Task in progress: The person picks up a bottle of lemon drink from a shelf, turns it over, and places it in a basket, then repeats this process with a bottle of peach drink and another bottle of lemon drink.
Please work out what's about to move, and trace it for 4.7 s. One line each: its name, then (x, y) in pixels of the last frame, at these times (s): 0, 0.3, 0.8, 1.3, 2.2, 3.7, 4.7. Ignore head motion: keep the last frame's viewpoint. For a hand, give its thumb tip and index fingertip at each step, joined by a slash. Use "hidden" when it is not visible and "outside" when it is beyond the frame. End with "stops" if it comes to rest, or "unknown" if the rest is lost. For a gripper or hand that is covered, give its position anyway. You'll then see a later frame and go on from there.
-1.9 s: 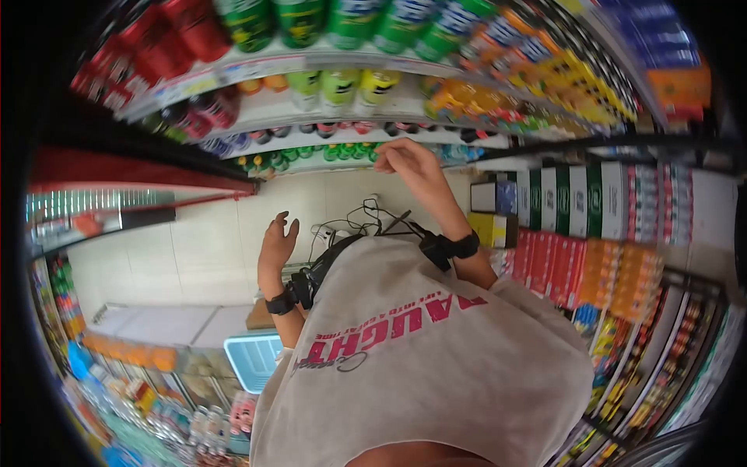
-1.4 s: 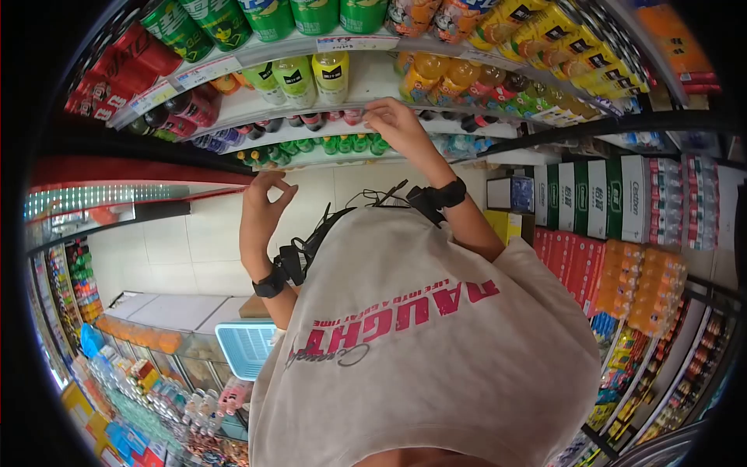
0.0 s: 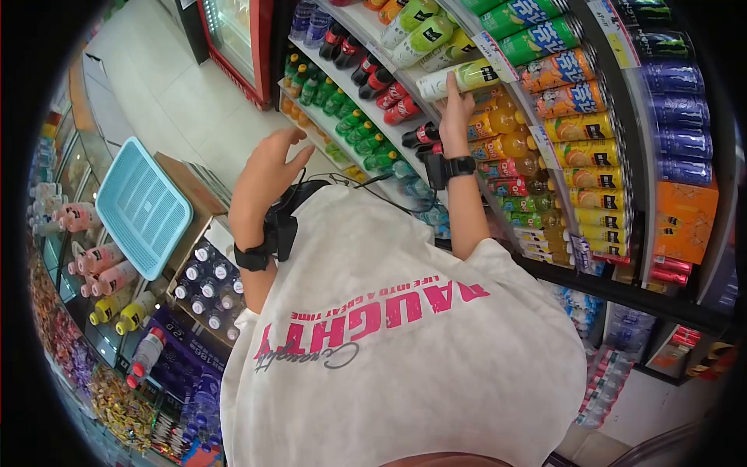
yellow-capped lemon drink bottle: (460, 79) (457, 84) outside hidden outside outside outside
left hand: (309, 149)/(300, 136) (317, 119)/(314, 116) (389, 62)/(378, 33) (346, 30)/(362, 14) (370, 25)/outside (401, 8)/outside outside
right hand: (453, 75)/(453, 74) (437, 107)/(423, 106) (344, 125)/(368, 93) (328, 121)/(308, 104) (405, 125)/(364, 105) (363, 95)/(401, 49) (353, 100)/(387, 56)

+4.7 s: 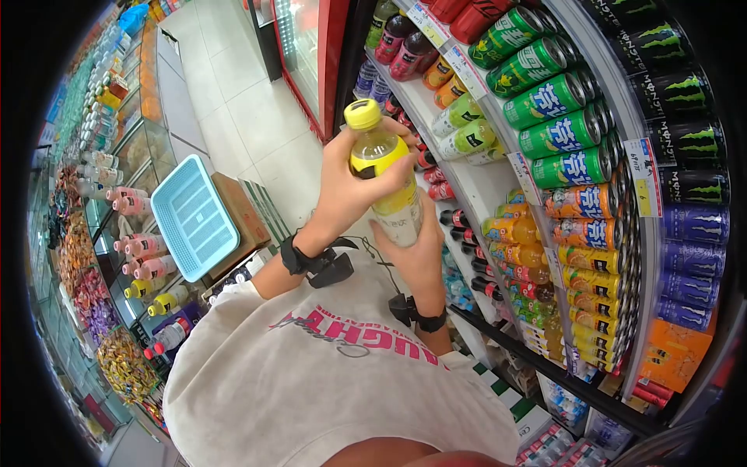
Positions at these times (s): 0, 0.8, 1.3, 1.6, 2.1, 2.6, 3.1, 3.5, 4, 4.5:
yellow-capped lemon drink bottle: (386, 175) (377, 174) (381, 179) (380, 177) (377, 160) (339, 142) (315, 125) (284, 137) (316, 155) (254, 134)
left hand: (407, 157)/(402, 131) (393, 149)/(387, 126) (404, 167)/(397, 140) (404, 166)/(395, 141) (385, 134)/(386, 108) (321, 96)/(330, 101) (298, 83)/(320, 85) (275, 97)/(253, 99) (304, 119)/(310, 103) (249, 121)/(240, 103)
right hand: (375, 224)/(412, 188) (378, 223)/(415, 176) (371, 226)/(406, 181) (365, 226)/(400, 179) (357, 221)/(376, 182) (362, 156)/(366, 144) (305, 184)/(310, 108) (329, 194)/(319, 135) (337, 201)/(318, 176) (253, 175)/(248, 131)

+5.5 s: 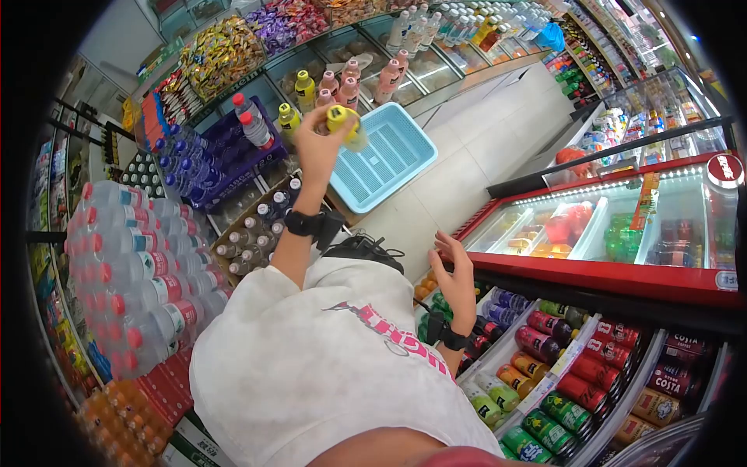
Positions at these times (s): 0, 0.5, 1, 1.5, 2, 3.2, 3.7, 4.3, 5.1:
yellow-capped lemon drink bottle: (347, 127) (292, 139) (296, 143) (294, 139) (299, 143) stops
yellow-capped lemon drink bottle: hidden hidden hidden hidden hidden hidden hidden (481, 430) (467, 441)
left hand: (352, 119)/(340, 110) (296, 131)/(284, 124) (301, 133)/(289, 126) (298, 132)/(283, 131) (271, 122)/(269, 124) (499, 260)/(495, 268) (499, 306)/(505, 301) (481, 285)/(488, 283) (472, 314)/(481, 313)
right hand: (432, 253)/(441, 233) (434, 256)/(440, 240) (437, 260)/(442, 246) (432, 257)/(436, 243) (428, 256)/(431, 242) (467, 360)/(478, 353) (465, 402)/(465, 402) (479, 421)/(480, 434) (451, 419)/(459, 438)

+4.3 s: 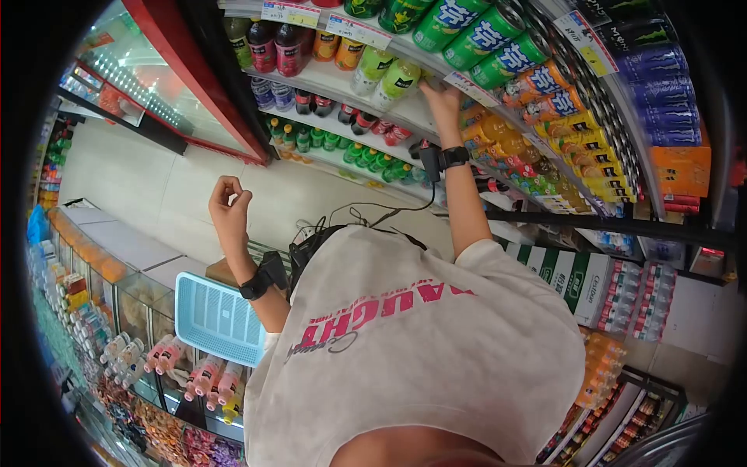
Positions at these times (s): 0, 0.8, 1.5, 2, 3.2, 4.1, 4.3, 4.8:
yellow-capped lemon drink bottle: (434, 84) (449, 135) (326, 168) (301, 191) (216, 202) (204, 200) (174, 213) (130, 244)
left hand: (246, 194)/(239, 192) (279, 195)/(272, 188) (327, 143)/(322, 138) (251, 167)/(270, 150) (173, 201)/(188, 188) (196, 176)/(162, 181) (170, 189)/(137, 197) (108, 236)/(92, 237)
right hand: (422, 77)/(441, 66) (428, 135)/(452, 115) (334, 208)/(348, 153) (367, 216)/(323, 234) (244, 203)/(217, 182) (268, 221)/(242, 197) (240, 232)/(216, 212) (191, 256)/(165, 222)

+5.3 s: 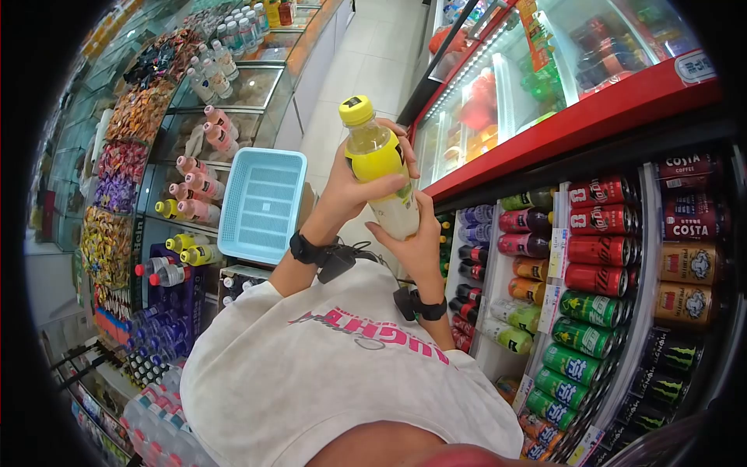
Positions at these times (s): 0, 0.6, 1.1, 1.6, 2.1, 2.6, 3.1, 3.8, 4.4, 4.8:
yellow-capped lemon drink bottle: (383, 172) (366, 188) (303, 166) (165, 219) (136, 248) (145, 229) (160, 230) (167, 237) stops
left hand: (403, 182)/(402, 131) (383, 222)/(387, 158) (315, 178)/(291, 141) (171, 205)/(150, 211) (138, 234)/(125, 248) (149, 218)/(136, 227) (163, 221)/(154, 229) (154, 230)/(146, 232) stops
right hand: (370, 226)/(404, 192) (363, 234)/(393, 195) (356, 208)/(369, 171) (366, 192)/(360, 187) (344, 192)/(339, 190) (332, 185)/(328, 185) (333, 182)/(329, 182) (346, 187)/(342, 186) (369, 202)/(363, 201) (362, 203)/(357, 203)

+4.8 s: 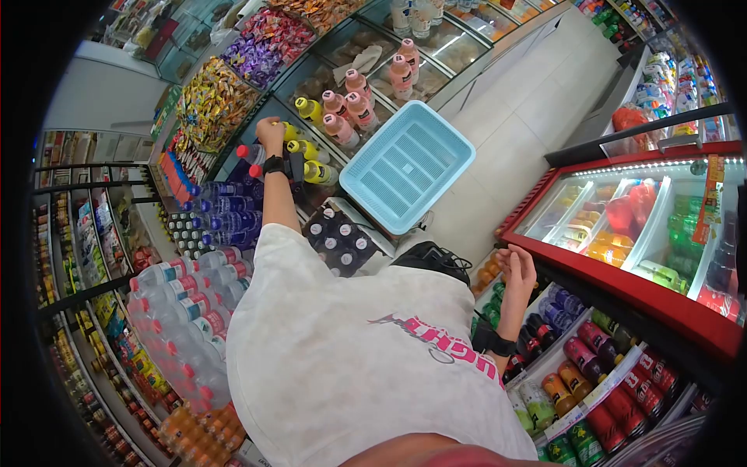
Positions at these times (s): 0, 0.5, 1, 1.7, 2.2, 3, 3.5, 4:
yellow-capped lemon drink bottle: (288, 132) (292, 135) (294, 136) (301, 152) stops
left hand: (278, 124)/(277, 117) (283, 126)/(284, 119) (286, 127)/(281, 119) (333, 122)/(332, 112) (500, 255)/(515, 246) (531, 368)/(540, 377) (534, 357)/(540, 370) (516, 378)/(521, 384)
right hand: (516, 252)/(510, 247) (511, 244)/(505, 239) (512, 246)/(507, 240) (528, 275)/(524, 267) (531, 333)/(529, 324) (510, 411)/(512, 405) (495, 425)/(496, 425) (524, 430)/(527, 429)

